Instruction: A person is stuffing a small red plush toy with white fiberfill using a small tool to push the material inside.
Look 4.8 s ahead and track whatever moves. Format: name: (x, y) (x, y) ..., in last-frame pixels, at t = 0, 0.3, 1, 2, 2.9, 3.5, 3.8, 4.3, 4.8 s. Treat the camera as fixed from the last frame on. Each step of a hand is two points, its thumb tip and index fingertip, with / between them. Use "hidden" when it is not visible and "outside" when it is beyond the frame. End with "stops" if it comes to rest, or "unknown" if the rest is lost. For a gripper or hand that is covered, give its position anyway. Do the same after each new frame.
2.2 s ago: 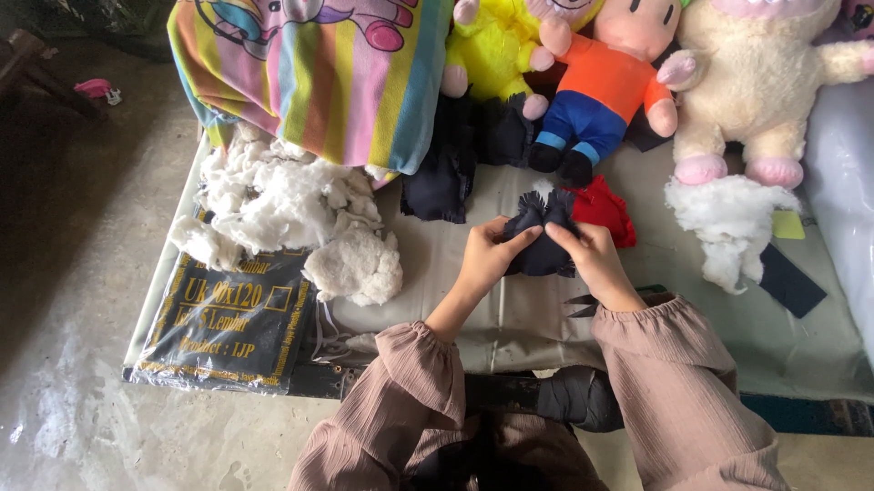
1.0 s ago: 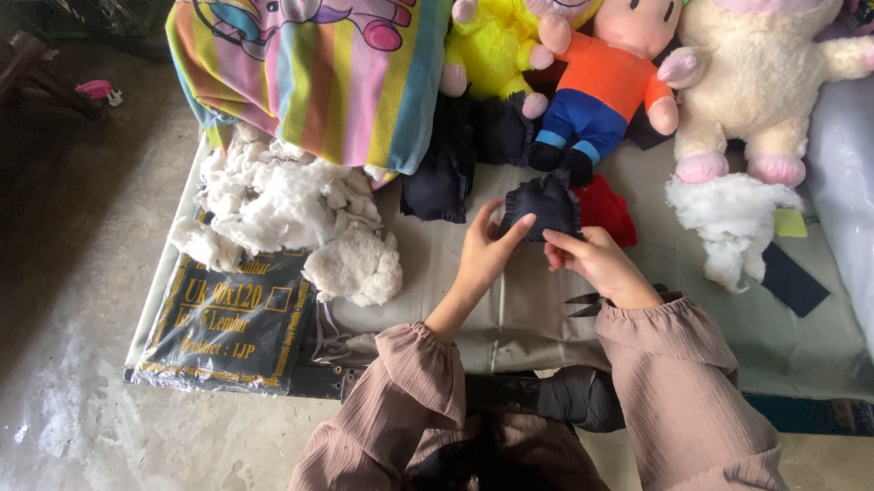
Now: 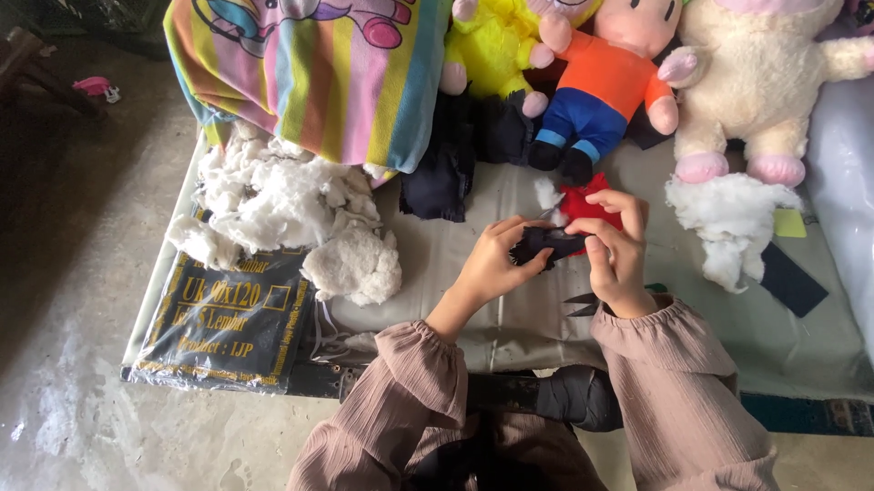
dark navy stuffed fabric pouch: (549, 244) (538, 247) (546, 249) (542, 256) (541, 194) (549, 201) (524, 155) (498, 130) (506, 132)
left hand: (550, 251)/(550, 227) (546, 253)/(548, 228) (546, 247)/(544, 226) (537, 225)/(536, 221) (533, 214)/(516, 201) (539, 243)/(516, 222) (529, 256)/(524, 255) stops
right hand: (590, 236)/(568, 230) (566, 233)/(550, 242) (569, 226)/(542, 229) (554, 225)/(553, 231) (553, 226)/(554, 222) (548, 223)/(561, 203) (525, 179)/(542, 155) (516, 159)/(516, 154) (577, 212)/(603, 177)

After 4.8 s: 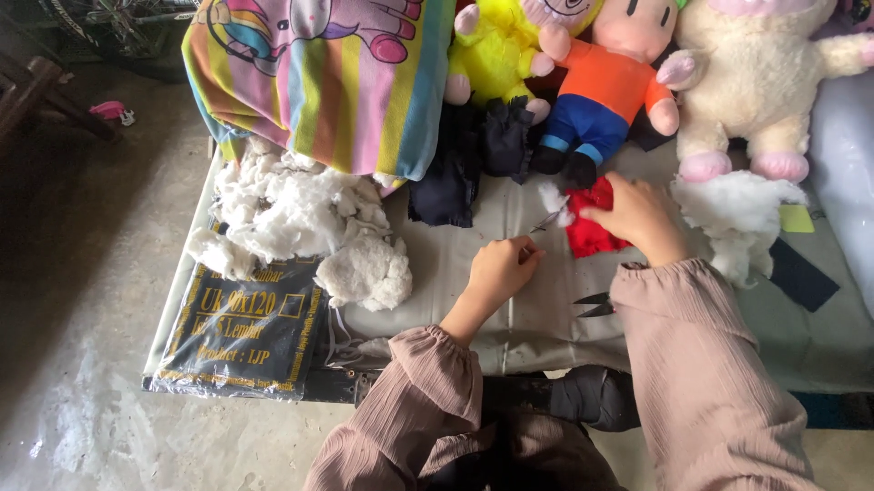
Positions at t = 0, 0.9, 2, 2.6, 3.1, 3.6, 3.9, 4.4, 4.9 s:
small red fabric pouch: (595, 218) (578, 235) (524, 201) (502, 201) (539, 229) (554, 243) stops
small white fiberfill tuft: (550, 195) (550, 195) (550, 195) (550, 195) (616, 213) (585, 222) hidden hidden hidden
small white fiberfill tuft: (564, 218) (527, 251) (530, 260) (549, 224) hidden hidden hidden hidden hidden
left hand: (536, 258)/(533, 257) (541, 247)/(542, 221) (499, 205)/(482, 188) (497, 204)/(478, 190) (542, 231)/(502, 176) (551, 257)/(550, 229) (550, 249)/(553, 221) (557, 244)/(555, 222) (555, 242)/(554, 222)
right hand: (583, 215)/(608, 180) (596, 195)/(571, 196) (549, 236)/(561, 178) (546, 229)/(544, 221) (590, 205)/(601, 222) (588, 219)/(567, 220) (561, 213)/(559, 224) (570, 211)/(566, 224) (570, 213)/(566, 222)

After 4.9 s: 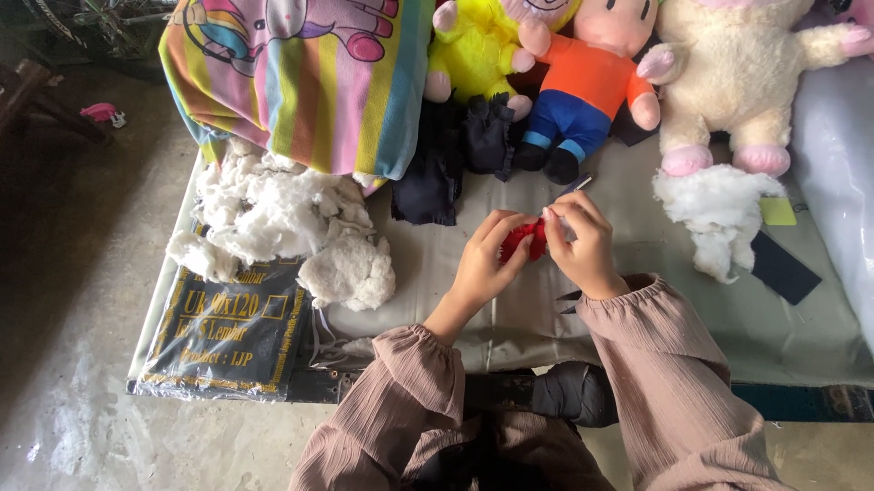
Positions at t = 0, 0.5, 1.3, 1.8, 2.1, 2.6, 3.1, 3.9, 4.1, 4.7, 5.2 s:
small red fabric pouch: (524, 241) (522, 240) (513, 245) (517, 252) (517, 252) (522, 255) (521, 258) (520, 257) (517, 256) (505, 230) (508, 235)
small white fiberfill tuft: hidden hidden hidden (542, 240) (546, 240) (556, 241) (553, 241) (551, 242) (548, 245) (552, 233) (555, 224)
left hand: (534, 238)/(532, 218) (532, 237)/(529, 223) (508, 222)/(507, 222) (516, 224)/(517, 228) (515, 225)/(514, 229) (515, 222)/(517, 230) (517, 224)/(519, 231) (528, 232)/(521, 225) (520, 229)/(520, 225) (498, 217)/(498, 216) (499, 220)/(500, 218)
right hand: (548, 209)/(544, 218) (546, 212)/(542, 217) (524, 229)/(516, 221) (524, 229)/(517, 220) (526, 228)/(521, 224) (535, 223)/(523, 218) (533, 229)/(526, 223) (533, 229)/(533, 229) (532, 232)/(533, 234) (564, 213)/(551, 201) (579, 205)/(574, 179)

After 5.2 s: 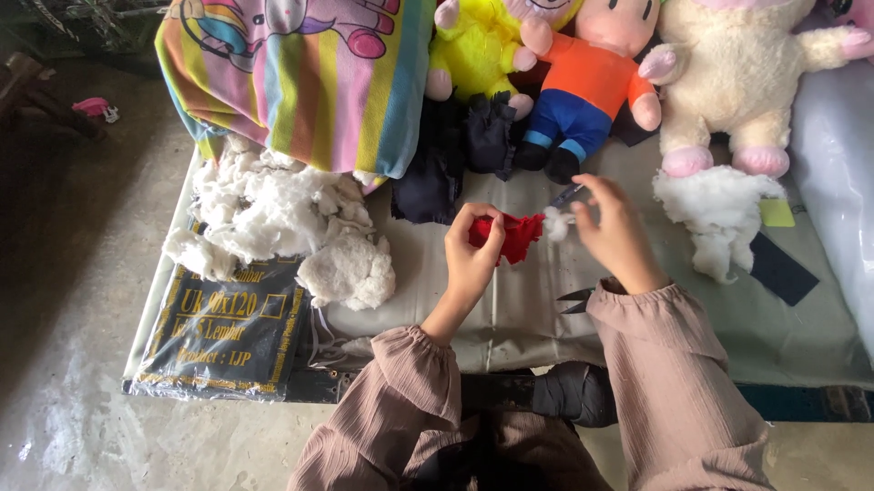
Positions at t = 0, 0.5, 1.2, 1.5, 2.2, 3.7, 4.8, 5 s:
small red fabric pouch: (509, 235) (514, 237) (519, 242) (511, 241) (514, 254) stops
small white fiberfill tuft: (556, 224) (571, 200) (549, 216) (535, 223) (538, 231) stops
left hand: (501, 219)/(501, 217) (505, 220)/(505, 218) (528, 233)/(527, 226) (523, 236)/(521, 219) (515, 236)/(519, 235) (521, 247)/(525, 228) stops
right hand: (580, 205)/(576, 179) (568, 207)/(558, 196) (549, 219)/(552, 199) (542, 227)/(542, 214) (540, 232)/(541, 221) stops

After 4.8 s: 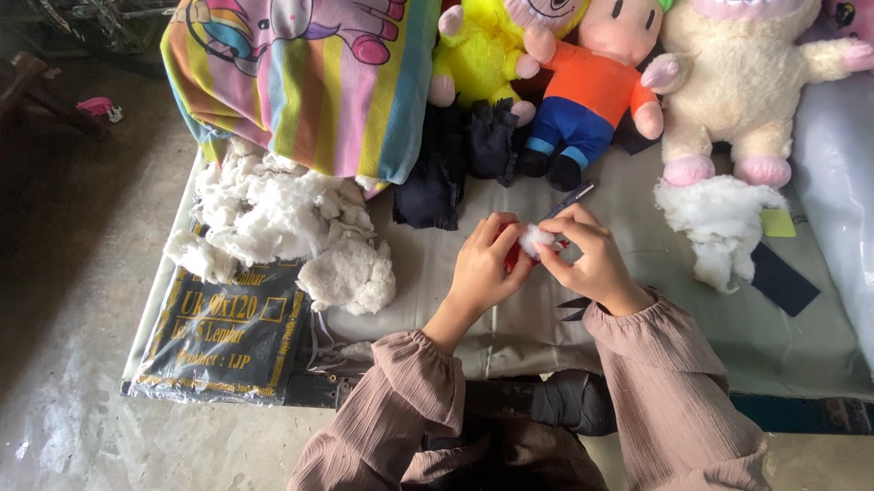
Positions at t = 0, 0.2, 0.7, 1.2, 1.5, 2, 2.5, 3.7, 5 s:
small red fabric pouch: (515, 255) (515, 255) (514, 253) (532, 247) (530, 247) (529, 248) (531, 247) (524, 276) (532, 292)
small white fiberfill tuft: (537, 240) (536, 240) (534, 240) (569, 207) (567, 206) (565, 207) (577, 210) (568, 207) (547, 226)
small white fiberfill tuft: hidden hidden hidden hidden hidden hidden hidden (527, 235) (509, 237)
left hand: (525, 253)/(526, 234) (525, 254)/(525, 235) (525, 253)/(526, 235) (522, 247)/(524, 238) (532, 249)/(524, 244) (530, 244)/(526, 236) (529, 242)/(529, 230) (522, 242)/(522, 234) (531, 255)/(541, 248)
right hand: (543, 242)/(540, 230) (542, 240)/(538, 230) (541, 241)/(536, 230) (572, 211)/(566, 200) (563, 211)/(570, 206) (563, 211)/(562, 204) (580, 202)/(585, 203) (558, 216)/(565, 195) (551, 219)/(550, 211)

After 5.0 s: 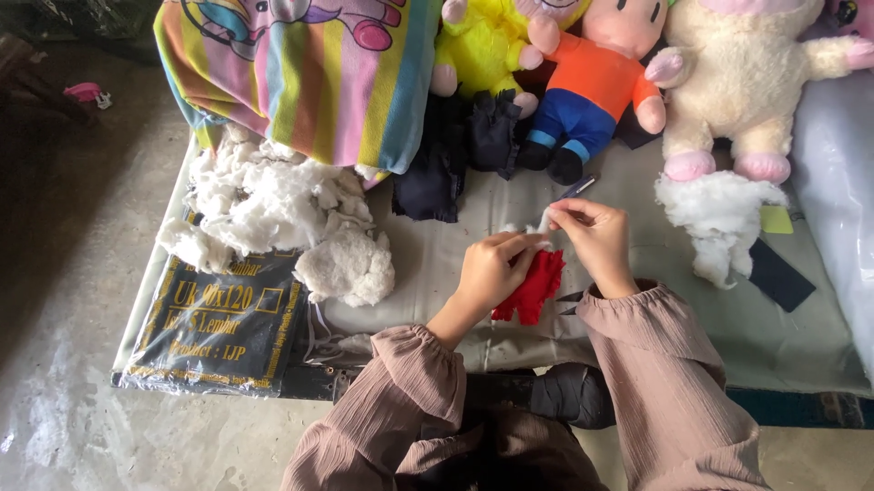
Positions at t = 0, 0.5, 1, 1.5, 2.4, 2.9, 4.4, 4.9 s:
small red fabric pouch: (533, 285) (528, 294) (503, 244) (530, 267) (526, 249) (533, 239) (557, 251) (545, 252)
small white fiberfill tuft: (548, 220) (543, 221) (539, 222) hidden hidden (574, 245) (649, 184) (567, 225)
small white fiberfill tuft: (511, 229) (536, 220) stops
left hand: (532, 249)/(542, 241) (549, 258)/(517, 196) (472, 213)/(468, 210) (535, 233)/(523, 236) (549, 259)/(522, 213) (542, 247)/(546, 230) (538, 245)/(545, 248) (530, 235)/(527, 234)
right hand: (553, 212)/(551, 204) (575, 205)/(567, 190) (524, 250)/(526, 229) (578, 202)/(573, 204) (531, 233)/(528, 230) (550, 229)/(553, 237) (644, 193)/(641, 176) (568, 232)/(565, 216)

